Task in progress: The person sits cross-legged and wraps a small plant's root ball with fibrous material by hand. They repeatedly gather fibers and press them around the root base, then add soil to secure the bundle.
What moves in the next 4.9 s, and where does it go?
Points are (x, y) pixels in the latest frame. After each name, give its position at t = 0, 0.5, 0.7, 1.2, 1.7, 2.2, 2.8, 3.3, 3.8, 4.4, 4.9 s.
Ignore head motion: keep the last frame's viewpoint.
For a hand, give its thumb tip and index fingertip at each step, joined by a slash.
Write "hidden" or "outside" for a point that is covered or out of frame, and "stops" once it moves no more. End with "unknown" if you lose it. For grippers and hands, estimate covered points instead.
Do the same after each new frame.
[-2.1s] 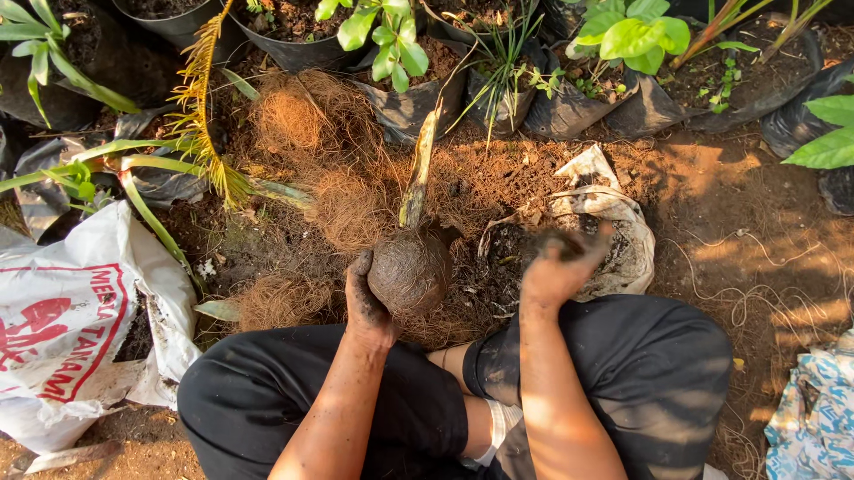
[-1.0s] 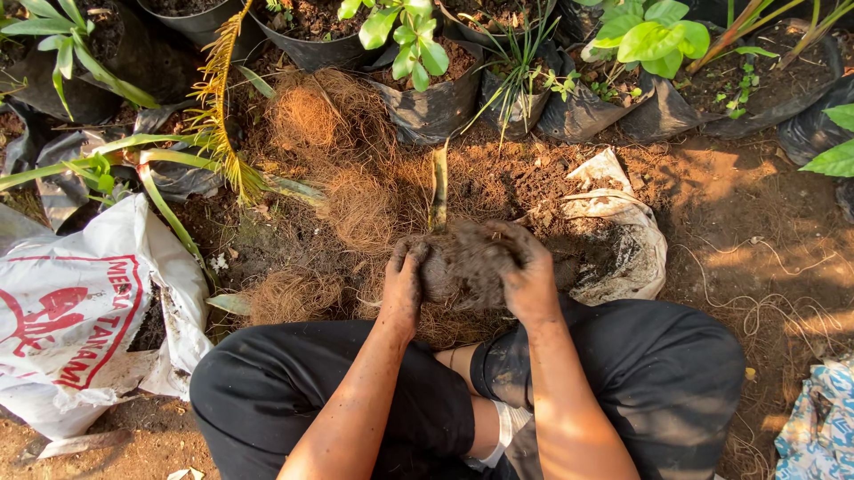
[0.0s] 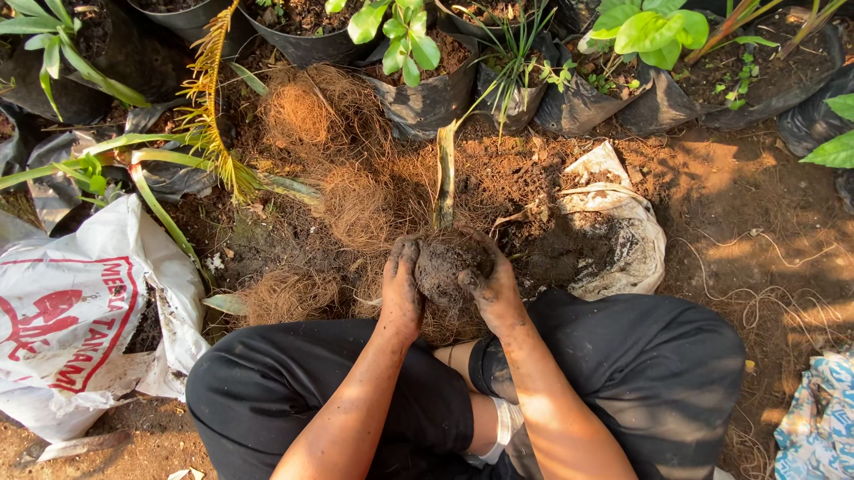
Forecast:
small plant with muddy root ball: (451, 265) (456, 263) (453, 269) (457, 277) (457, 281) (450, 275) (453, 262) (448, 258) (454, 257) (453, 258) (459, 272)
left hand: (407, 244)/(410, 236) (430, 252)/(419, 217) (451, 260)/(430, 225) (430, 249)/(423, 249) (422, 244)/(432, 242) (403, 245)/(427, 241) (459, 268)/(427, 226) (442, 253)/(416, 225) (448, 261)/(420, 221) (415, 245)/(413, 228) (446, 255)/(438, 240)
right hand: (456, 275)/(463, 232) (474, 260)/(473, 230) (484, 255)/(473, 229) (486, 245)/(484, 238) (512, 242)/(487, 249) (479, 258)/(477, 240) (484, 245)/(483, 251) (453, 284)/(467, 221) (470, 294)/(482, 217) (441, 300)/(478, 222) (440, 287)/(466, 244)

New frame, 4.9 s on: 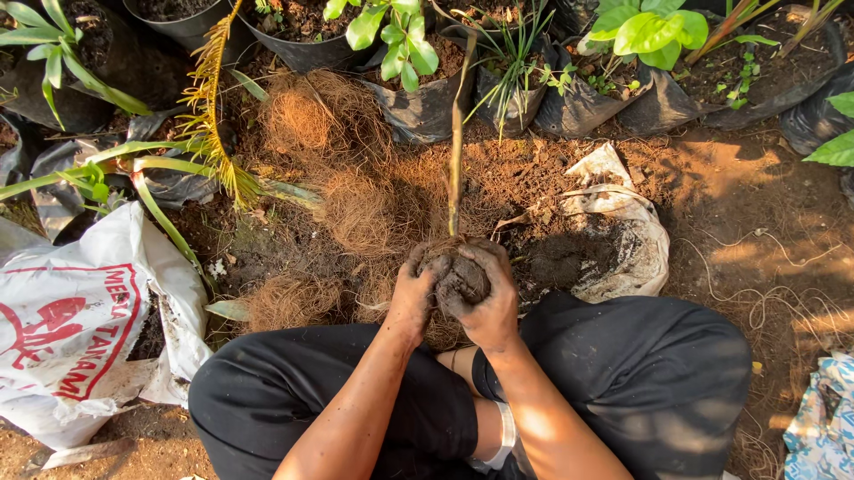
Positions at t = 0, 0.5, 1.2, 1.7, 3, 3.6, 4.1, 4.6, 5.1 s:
left hand: (445, 258)/(438, 243) (449, 257)/(444, 233) (449, 268)/(456, 254) (447, 259)/(449, 250) (438, 260)/(435, 242) (452, 271)/(446, 242) (453, 263)/(424, 242) (432, 253)/(412, 239) (430, 252)/(420, 244)
right hand: (438, 291)/(465, 247) (446, 289)/(468, 250) (448, 294)/(469, 259) (473, 285)/(470, 252) (477, 273)/(474, 252) (515, 247)/(478, 239) (505, 253)/(482, 235) (474, 287)/(459, 238) (455, 286)/(464, 231)

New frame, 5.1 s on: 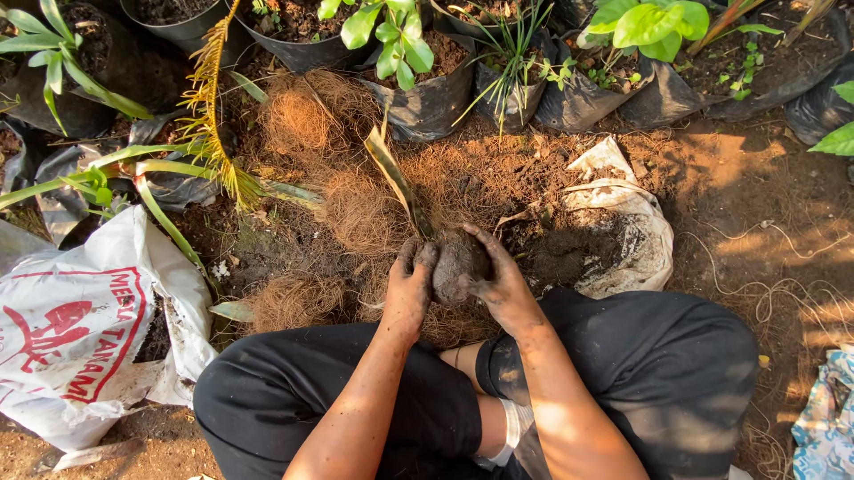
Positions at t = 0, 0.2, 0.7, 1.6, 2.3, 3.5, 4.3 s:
small plant with muddy root ball: (455, 267) (452, 265) (457, 275) (460, 275) (466, 287) (463, 270) (455, 261)
left hand: (430, 249)/(421, 242) (417, 241)/(414, 235) (460, 269)/(431, 239) (473, 277)/(439, 238) (460, 263)/(448, 244) (425, 249)/(425, 245) (438, 249)/(426, 223)
right hand: (455, 283)/(463, 228) (467, 279)/(468, 234) (478, 258)/(472, 236) (498, 254)/(486, 246) (481, 260)/(477, 250) (485, 257)/(481, 228) (449, 293)/(473, 218)

